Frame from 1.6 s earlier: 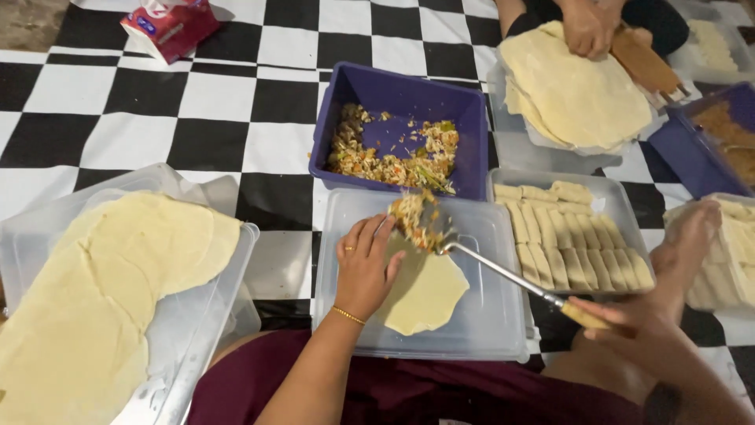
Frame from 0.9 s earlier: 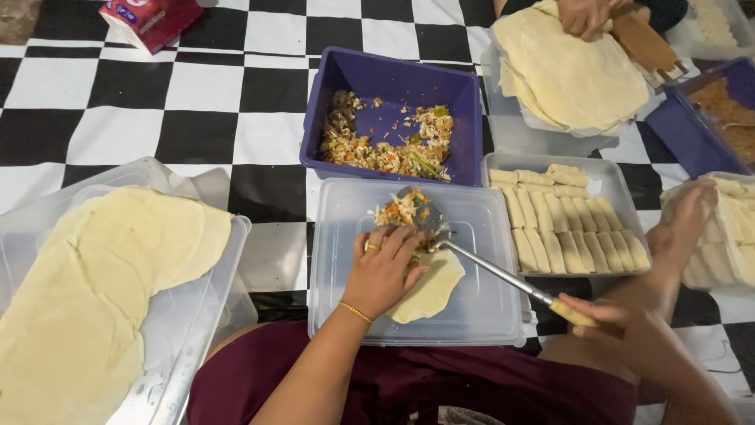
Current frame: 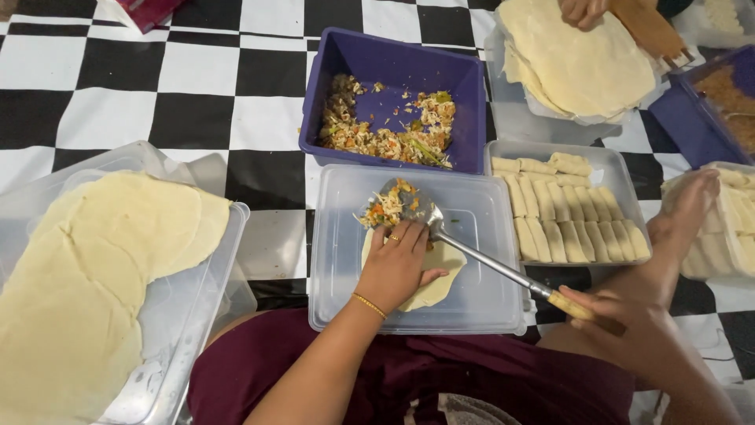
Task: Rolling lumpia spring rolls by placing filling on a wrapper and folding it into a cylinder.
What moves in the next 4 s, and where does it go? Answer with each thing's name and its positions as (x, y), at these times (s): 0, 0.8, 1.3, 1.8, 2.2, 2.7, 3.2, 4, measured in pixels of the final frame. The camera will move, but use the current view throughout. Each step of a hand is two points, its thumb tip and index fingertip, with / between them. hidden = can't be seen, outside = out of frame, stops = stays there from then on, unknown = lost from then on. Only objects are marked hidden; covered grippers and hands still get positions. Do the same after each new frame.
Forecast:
metal spatula with wooden handle: (486, 260) (467, 169) stops
lumpia wrapper: (427, 264) (411, 259) (401, 255) (399, 257) (402, 260) (399, 260) stops
left hand: (446, 268)/(422, 227) (389, 265)/(389, 245) (394, 277)/(396, 262) (381, 274)/(379, 269) (368, 276)/(373, 258) (384, 286)/(387, 277) (388, 280)/(393, 273) (356, 268)/(360, 258)
right hand: (585, 328)/(574, 307) (502, 200)/(505, 179) (412, 280)/(401, 260) (397, 228)/(390, 221) (395, 234)/(388, 228) (425, 254)/(414, 247) (428, 269)/(419, 268) (397, 240)/(390, 234)

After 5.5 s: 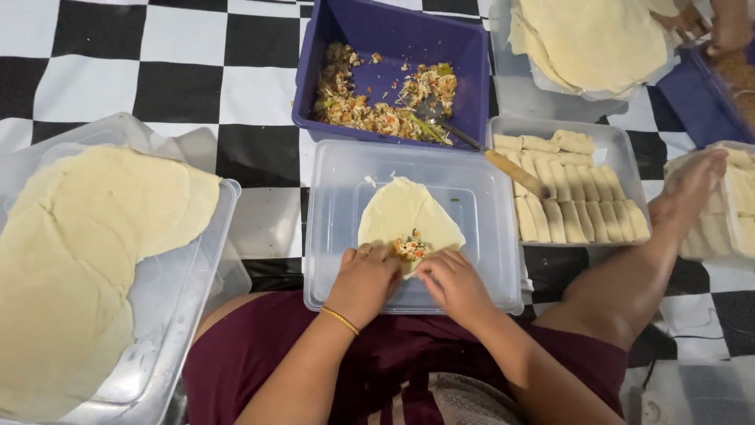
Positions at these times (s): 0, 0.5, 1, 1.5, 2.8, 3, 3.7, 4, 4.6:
lumpia wrapper: (410, 228) (406, 221) (410, 222) (419, 220) (412, 216) (409, 208) (415, 204) stops
left hand: (394, 284)/(397, 272) (382, 248)/(384, 240) (366, 257)/(371, 257) (415, 278)/(414, 250) (404, 250)/(402, 236) (404, 229)/(398, 220) (405, 208)/(404, 202) (404, 219)/(404, 197) (401, 200)/(396, 195)
right hand: (417, 273)/(417, 270) (405, 254)/(398, 247) (404, 265)/(395, 246) (458, 252)/(453, 246) (418, 253)/(415, 234) (419, 233)/(414, 220) (433, 203)/(420, 207) (426, 214)/(419, 199) (443, 209)/(430, 192)

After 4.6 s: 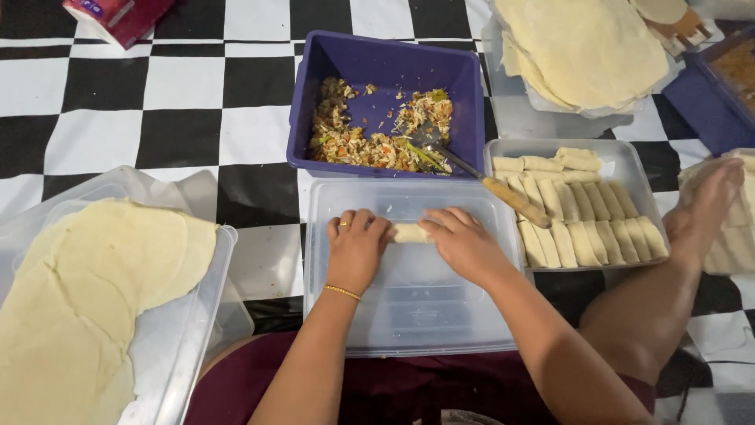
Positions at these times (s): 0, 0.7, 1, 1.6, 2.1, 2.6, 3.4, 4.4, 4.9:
lumpia wrapper: (409, 233) (416, 254) (418, 250) (612, 199) (572, 200) (574, 206) hidden hidden hidden
clear plastic container lid: (414, 266) (414, 266) (414, 266) (414, 266) (414, 266) (414, 266) (443, 281) (457, 262) (443, 257)
left hand: (392, 236)/(386, 229) (414, 251)/(429, 228) (356, 243)/(424, 226) (407, 266)/(403, 240) (404, 259)/(402, 241) (404, 251)/(403, 233) (391, 243)/(390, 233) (330, 227)/(313, 211) (287, 273)/(262, 245)
right hand: (436, 241)/(422, 225) (412, 306)/(418, 230) (418, 275)/(426, 226) (608, 201)/(603, 191) (568, 204)/(577, 197) (569, 212)/(593, 189) (466, 295)/(472, 271) (539, 253)/(552, 258) (528, 257)/(535, 266)

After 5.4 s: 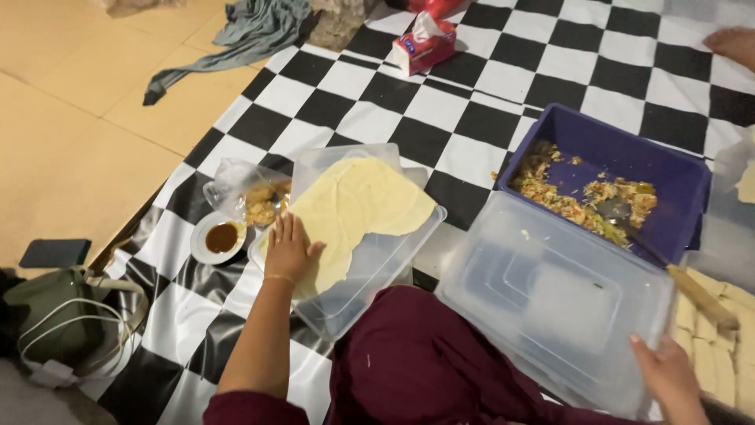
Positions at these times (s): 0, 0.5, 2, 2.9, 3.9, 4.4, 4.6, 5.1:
metal spatula with wooden handle: (663, 262) (663, 262) (663, 262) (663, 262) (668, 251) (667, 222) (626, 209) (630, 216)
lumpia wrapper: (309, 254) (286, 244) (506, 385) (544, 360) (550, 300) (569, 304) stops
clear plastic container lid: (557, 300) (548, 293) (559, 281) stops
left hand: (320, 240)/(294, 217) (269, 234)/(265, 230) (497, 371)/(502, 356) (552, 336)/(544, 341) (554, 398)/(540, 348) (517, 220)/(519, 210) (514, 214)/(515, 208) (511, 215)/(511, 214)
right hand: (637, 338)/(659, 349) (630, 348)/(659, 335) (529, 392)/(539, 341) (607, 365)/(599, 354) (664, 278)/(675, 270) (688, 247)/(708, 257) (654, 237)/(657, 233) (676, 265)/(681, 250)

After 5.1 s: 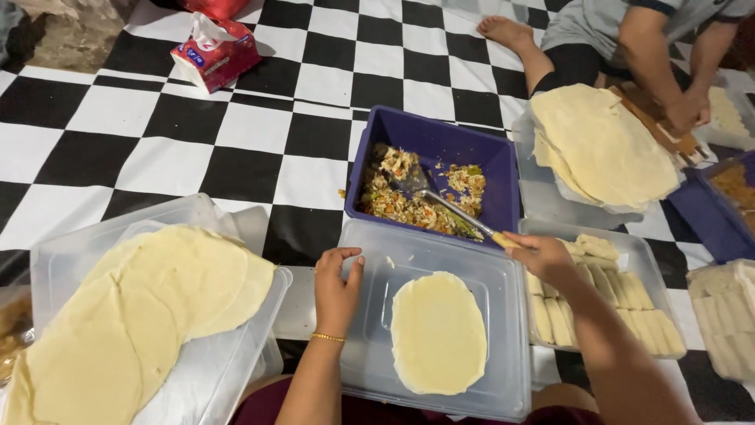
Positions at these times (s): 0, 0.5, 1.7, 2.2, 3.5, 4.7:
metal spatula with wooden handle: (462, 216) (547, 298) (492, 228) stops
lumpia wrapper: (438, 333) (438, 333) (435, 329) (431, 328) (431, 326) (431, 310)
left hand: (360, 259)/(360, 257) (380, 274)/(384, 257) (404, 317)/(395, 306) (418, 352)/(418, 334) (416, 361)/(415, 333) (403, 329)/(399, 319)
right hand: (508, 254)/(507, 237) (647, 368)/(635, 341) (508, 256)/(514, 251) (453, 338)/(434, 334) (449, 365)/(448, 348) (422, 350)/(414, 336)

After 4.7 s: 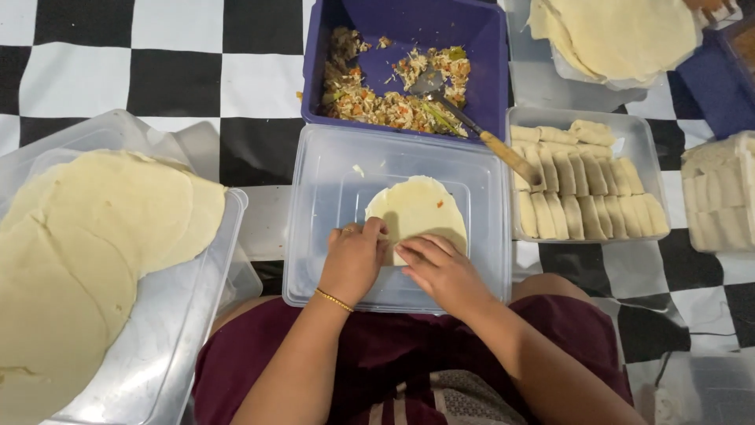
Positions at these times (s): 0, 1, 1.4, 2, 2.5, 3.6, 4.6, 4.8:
lumpia wrapper: (416, 223) (429, 227) (420, 226) (418, 225) (419, 212) (431, 189) (441, 201) (491, 208)
left hand: (386, 245)/(382, 235) (411, 280)/(411, 271) (402, 267)/(405, 250) (405, 264)/(403, 244) (401, 241)/(402, 221) (411, 201)/(413, 185) (406, 208)/(443, 189) (458, 250)/(449, 191)
right hand: (406, 264)/(398, 251) (466, 264)/(461, 260) (435, 264)/(427, 258) (429, 267)/(429, 247) (439, 235)/(436, 225) (448, 192)/(441, 184) (442, 223)/(444, 189) (500, 211)/(493, 189)

